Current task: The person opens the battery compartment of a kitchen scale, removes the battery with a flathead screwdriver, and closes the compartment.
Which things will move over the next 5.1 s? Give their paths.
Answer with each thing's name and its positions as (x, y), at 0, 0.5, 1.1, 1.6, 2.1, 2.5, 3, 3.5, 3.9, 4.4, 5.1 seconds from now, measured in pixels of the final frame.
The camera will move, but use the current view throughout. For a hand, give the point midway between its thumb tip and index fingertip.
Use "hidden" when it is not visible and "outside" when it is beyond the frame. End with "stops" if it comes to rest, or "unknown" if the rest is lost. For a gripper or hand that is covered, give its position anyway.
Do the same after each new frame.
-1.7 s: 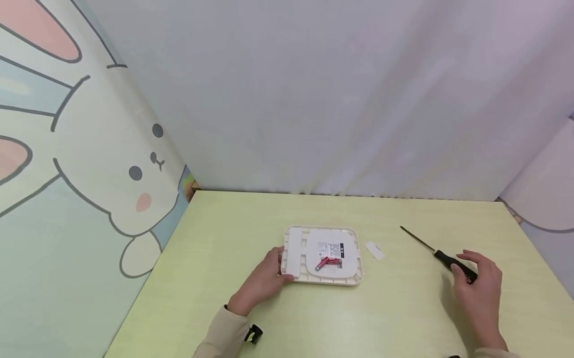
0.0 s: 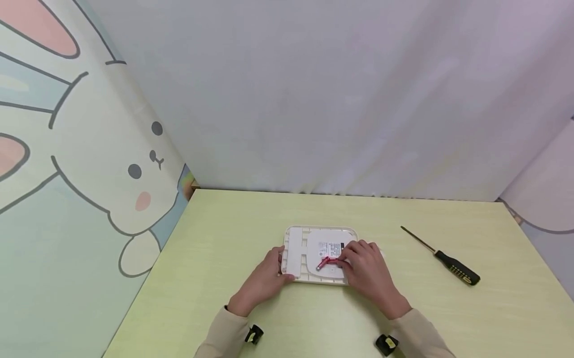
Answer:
red battery: (335, 261) (343, 259) (384, 234) stops
red battery: (323, 264) (323, 264) (323, 264) (323, 264) (323, 264) (327, 264) (329, 261) (333, 258) (386, 237) (390, 237) hidden
right hand: (342, 266) (354, 262) (394, 239) (394, 238) (375, 242) (334, 265) (326, 269) (334, 263) (388, 243) (394, 244) (384, 245)

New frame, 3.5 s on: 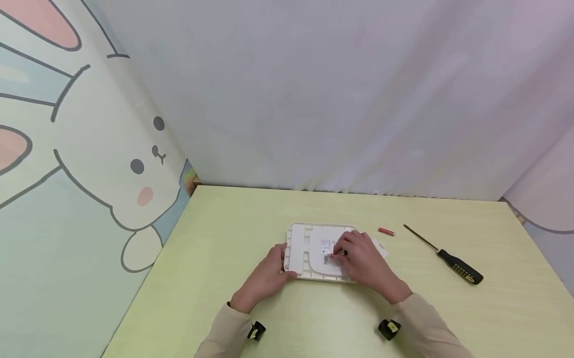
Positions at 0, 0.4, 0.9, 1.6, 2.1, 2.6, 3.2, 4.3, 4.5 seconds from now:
red battery: (337, 256) (390, 234) (394, 234) hidden hidden (396, 237) stops
white battery cover: (382, 251) (382, 251) (382, 251) (377, 247) (375, 247) (333, 260) stops
right hand: (336, 261) (391, 241) (398, 242) (387, 243) (383, 246) (344, 263) (336, 269) (337, 276) (338, 274)

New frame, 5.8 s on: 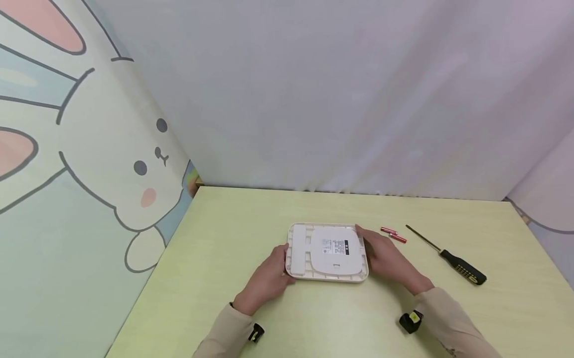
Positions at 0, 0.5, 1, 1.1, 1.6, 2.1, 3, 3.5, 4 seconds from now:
white and yellow kitchen scale: (326, 252) (330, 252) (334, 237) (334, 239) (330, 249) (331, 253) stops
left hand: (291, 265) (293, 257) (297, 231) (295, 229) (301, 223) (296, 245) (300, 288) stops
right hand: (363, 241) (367, 243) (366, 258) (366, 261) (366, 277) (371, 254) (348, 221) stops

